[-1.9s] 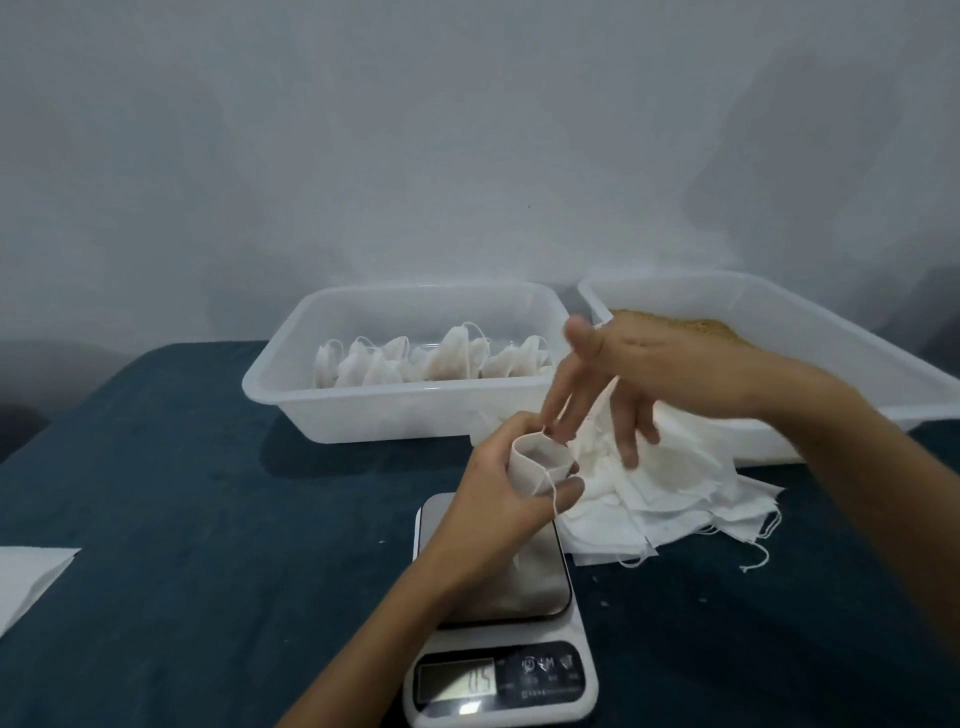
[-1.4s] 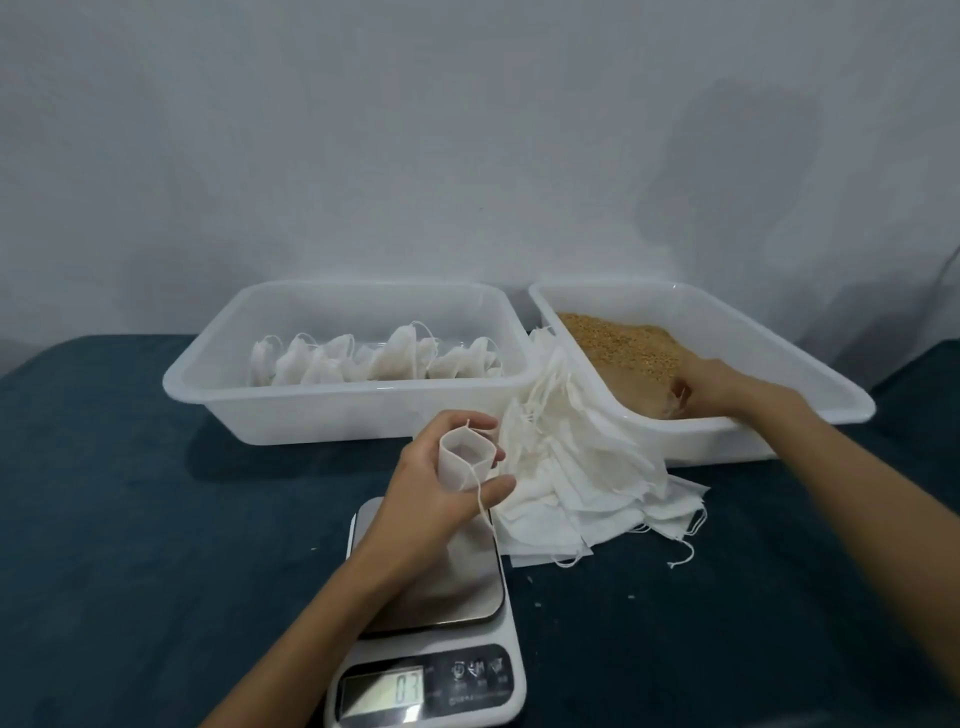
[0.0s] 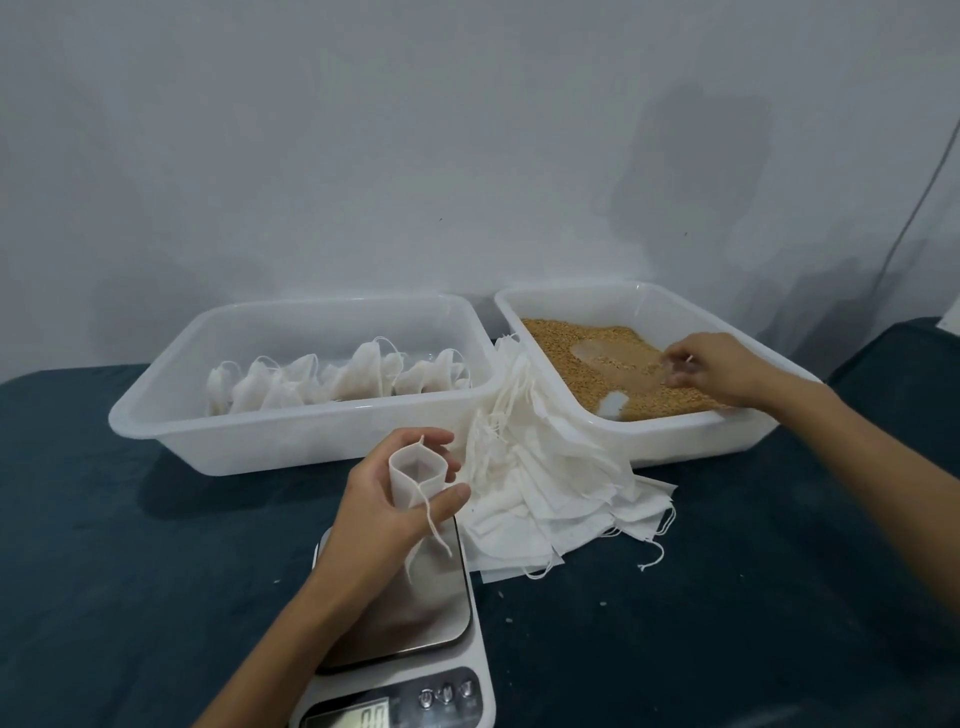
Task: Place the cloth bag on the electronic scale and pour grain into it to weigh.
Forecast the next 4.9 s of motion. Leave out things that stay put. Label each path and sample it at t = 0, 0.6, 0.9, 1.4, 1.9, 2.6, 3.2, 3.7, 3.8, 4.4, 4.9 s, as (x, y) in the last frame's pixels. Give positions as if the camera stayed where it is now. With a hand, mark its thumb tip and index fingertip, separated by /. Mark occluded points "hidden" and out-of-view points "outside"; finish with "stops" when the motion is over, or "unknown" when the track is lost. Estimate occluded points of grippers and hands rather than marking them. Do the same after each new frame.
white drawstring cloth bag: (417, 492) (403, 506) (408, 507) (403, 512) (401, 515) (400, 523) stops
clear plastic scoop: (627, 365) (499, 428) (495, 418) (474, 423) (467, 424) (457, 425) (455, 422) (437, 425) (433, 427) (498, 333) (606, 389)
left hand: (467, 491)/(453, 445) (452, 501)/(437, 459) (453, 502)/(439, 453) (452, 497)/(435, 437) (454, 490)/(435, 432) (455, 503)/(424, 433) (456, 502)/(420, 427) (456, 502)/(419, 428) (454, 502)/(417, 430) (448, 496)/(412, 430) (444, 491)/(414, 430)
right hand: (668, 385)/(670, 376) (547, 419)/(515, 392) (541, 401)/(506, 376) (531, 398)/(489, 376) (535, 396)/(485, 380) (523, 396)/(477, 377) (526, 383)/(474, 367) (500, 368)/(457, 364) (495, 368)/(454, 363) (554, 344)/(544, 306) (639, 408)/(648, 392)

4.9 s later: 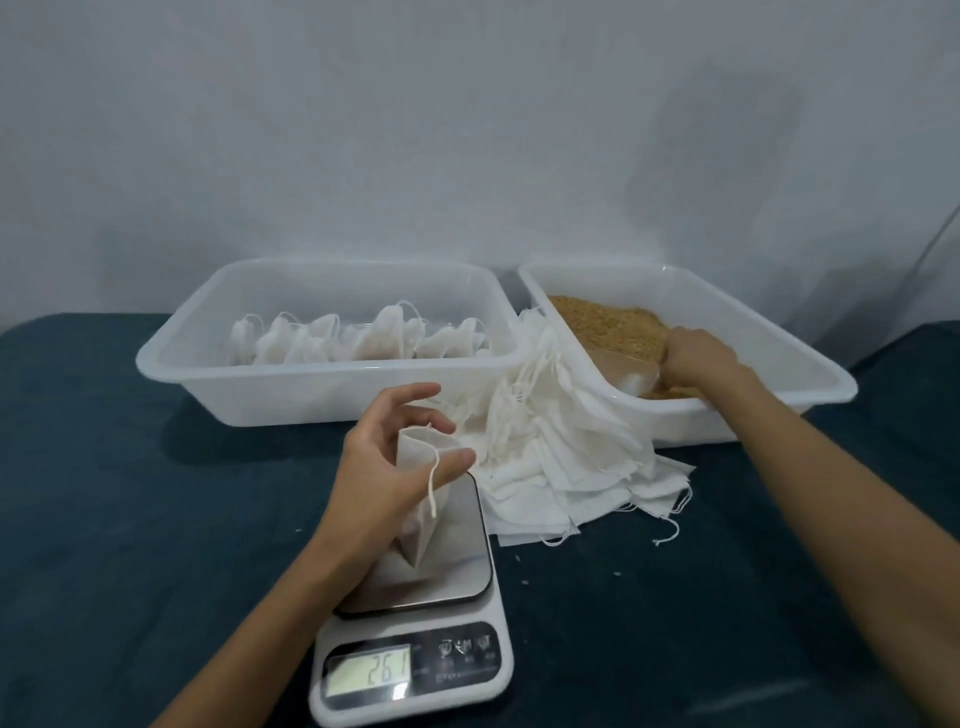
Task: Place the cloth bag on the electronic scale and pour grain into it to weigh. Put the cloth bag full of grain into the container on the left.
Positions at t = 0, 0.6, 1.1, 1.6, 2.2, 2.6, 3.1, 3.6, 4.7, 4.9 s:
white drawstring cloth bag: (425, 486) (429, 486) (420, 483) (406, 456) (403, 434) (432, 406) (387, 365) (353, 334) stops
left hand: (471, 453)/(443, 391) (470, 453)/(444, 393) (437, 463)/(429, 379) (425, 441)/(398, 364) (401, 442)/(412, 384) (457, 398)/(434, 419) (426, 299)/(415, 313) (397, 393)/(390, 404) (436, 388)/(433, 427) (447, 412)/(417, 376)
right hand: (658, 390)/(669, 375) (489, 350)/(505, 388) (396, 484)/(423, 454) (426, 444)/(410, 425) (464, 399)/(449, 424) (493, 382)/(492, 375) (570, 347)/(556, 356) (561, 348)/(546, 358) (429, 423)/(438, 422) (460, 407)/(475, 402)

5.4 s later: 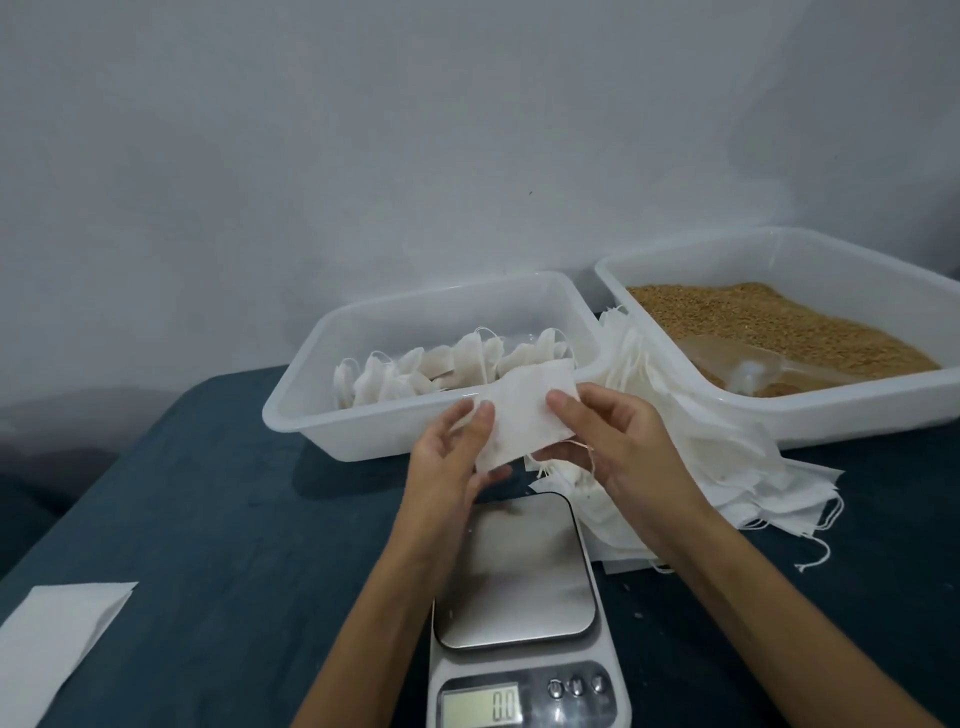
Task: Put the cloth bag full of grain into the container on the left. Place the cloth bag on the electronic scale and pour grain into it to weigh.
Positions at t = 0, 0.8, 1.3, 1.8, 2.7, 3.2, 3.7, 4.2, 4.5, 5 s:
clear plastic scoop: (747, 369) (747, 369) (747, 369) (747, 369) (747, 369) (743, 364) (738, 359) (790, 304) (798, 323) (754, 367)
white drawstring cloth bag: (523, 413) (500, 445) (507, 445) (501, 441) (536, 464) (520, 480) (518, 485) (513, 482) stops
left hand: (495, 405)/(492, 401) (477, 416)/(501, 429) (462, 412)/(482, 427) (463, 412)/(474, 434) (540, 491)/(547, 420) (574, 462)/(554, 441) (571, 474)/(545, 438) stops
right hand: (553, 395)/(531, 404) (526, 425)/(529, 460) (538, 412)/(531, 444) (536, 412)/(549, 459) (557, 409)/(510, 459) (499, 325)/(509, 423) (763, 396)/(779, 360) (825, 339)/(848, 325) (850, 340)/(847, 322) (805, 382)/(803, 366)

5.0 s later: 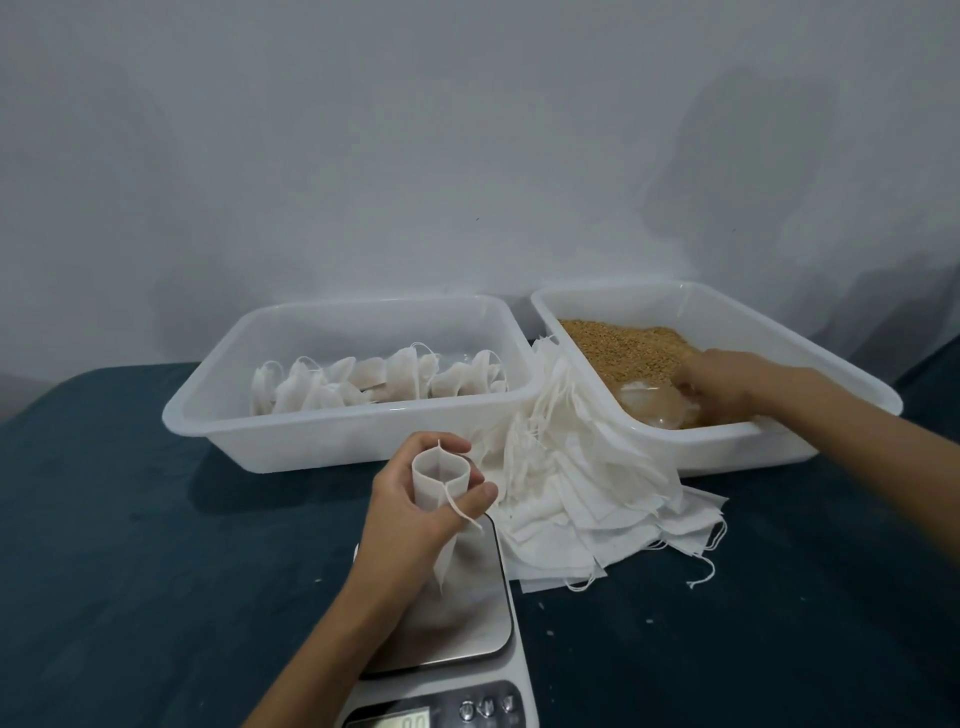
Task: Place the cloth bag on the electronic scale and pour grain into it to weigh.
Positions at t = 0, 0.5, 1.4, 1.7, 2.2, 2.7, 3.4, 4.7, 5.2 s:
clear plastic scoop: (662, 402) (670, 384) (537, 421) (534, 419) (516, 424) (504, 431) (499, 438) (488, 446) (482, 455)
white drawstring cloth bag: (439, 498) (435, 497) (451, 506) (453, 503) (453, 507) (448, 515) stops
right hand: (702, 419)/(701, 405) (716, 401)/(723, 395) (600, 411)/(558, 389) (601, 403)/(560, 373) (594, 387)/(549, 357) (586, 390)/(543, 360) (583, 392)/(539, 366) stops

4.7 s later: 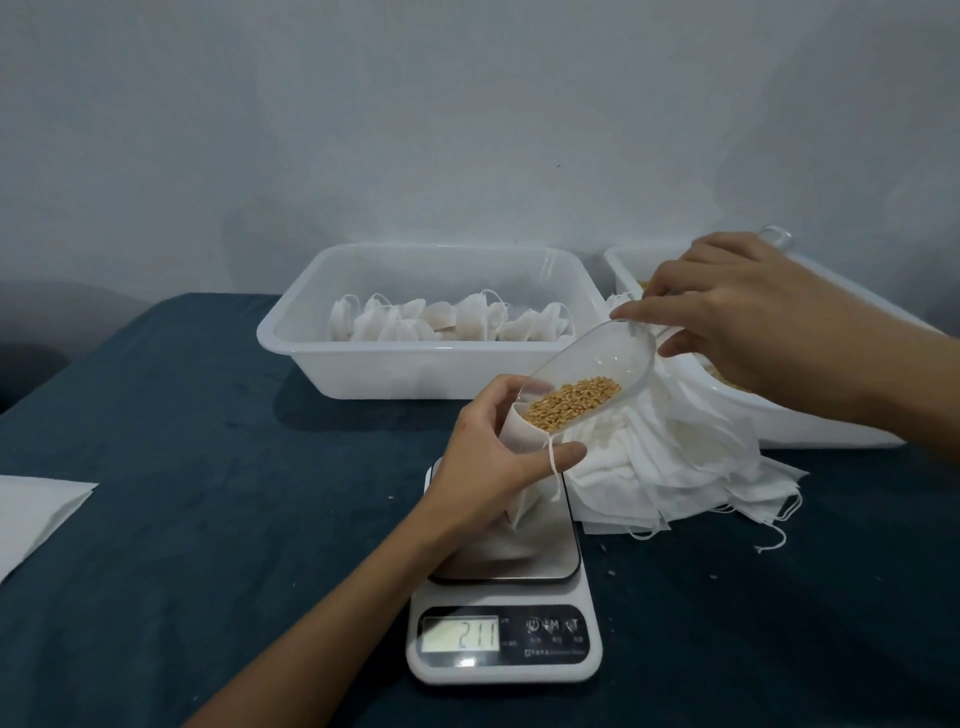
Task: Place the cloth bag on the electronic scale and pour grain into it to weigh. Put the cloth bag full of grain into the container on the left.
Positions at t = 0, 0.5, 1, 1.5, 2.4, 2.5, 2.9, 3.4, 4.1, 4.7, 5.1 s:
clear plastic scoop: (598, 374) (600, 374) (603, 384) (687, 327) (735, 371) stops
white drawstring cloth bag: (526, 456) (528, 454) (525, 457) (525, 459) (520, 462) (519, 461) (518, 455) (500, 406) (532, 409) (496, 350) (477, 319)
left hand: (580, 447)/(555, 389) (581, 443)/(556, 388) (577, 444)/(552, 387) (573, 443)/(550, 383) (578, 441)/(554, 383) (579, 442)/(555, 385) (562, 459)/(546, 389) (522, 414)/(514, 387) (508, 417)/(507, 424) (464, 326)/(449, 335) (590, 390)/(553, 412)
right hand: (668, 344)/(626, 316) (671, 344)/(628, 314) (670, 367)/(635, 336) (735, 349)/(719, 328) (759, 388)/(777, 378) (746, 350)/(768, 347) (517, 489)/(526, 456) (552, 391)/(537, 365) (601, 360)/(620, 366) (696, 315)/(677, 350) (741, 309)/(709, 348)

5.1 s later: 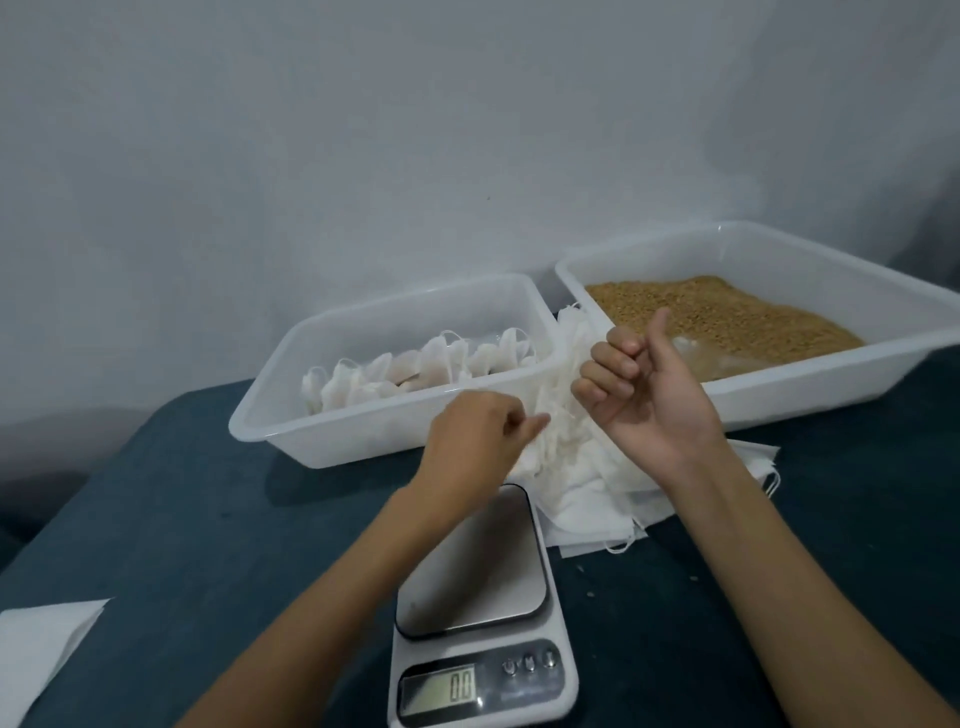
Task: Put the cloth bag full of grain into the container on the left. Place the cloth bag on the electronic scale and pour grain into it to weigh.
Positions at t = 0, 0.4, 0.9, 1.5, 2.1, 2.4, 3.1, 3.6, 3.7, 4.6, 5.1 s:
white drawstring cloth bag: hidden hidden (549, 444) (519, 423) (490, 392) (475, 397) (478, 419) (471, 410) (470, 410) (472, 424) (475, 418)
left hand: (543, 412)/(512, 441) (541, 444)/(531, 451) (541, 444)/(536, 436) (476, 404)/(487, 409) (456, 411)/(462, 410) (492, 428)/(494, 415) (491, 441)/(464, 471) (484, 439)/(492, 457) (492, 443)/(501, 450) (453, 427)/(460, 418) (441, 422)/(457, 443)
right hand: (657, 306)/(629, 352) (656, 310)/(625, 357) (651, 310)/(616, 360) (643, 311)/(607, 360) (510, 391)/(509, 417) (498, 411)/(493, 432) (490, 430)/(492, 429) (484, 431)/(469, 434) (482, 420)/(481, 431) (512, 404)/(522, 406) (506, 401)/(517, 421)

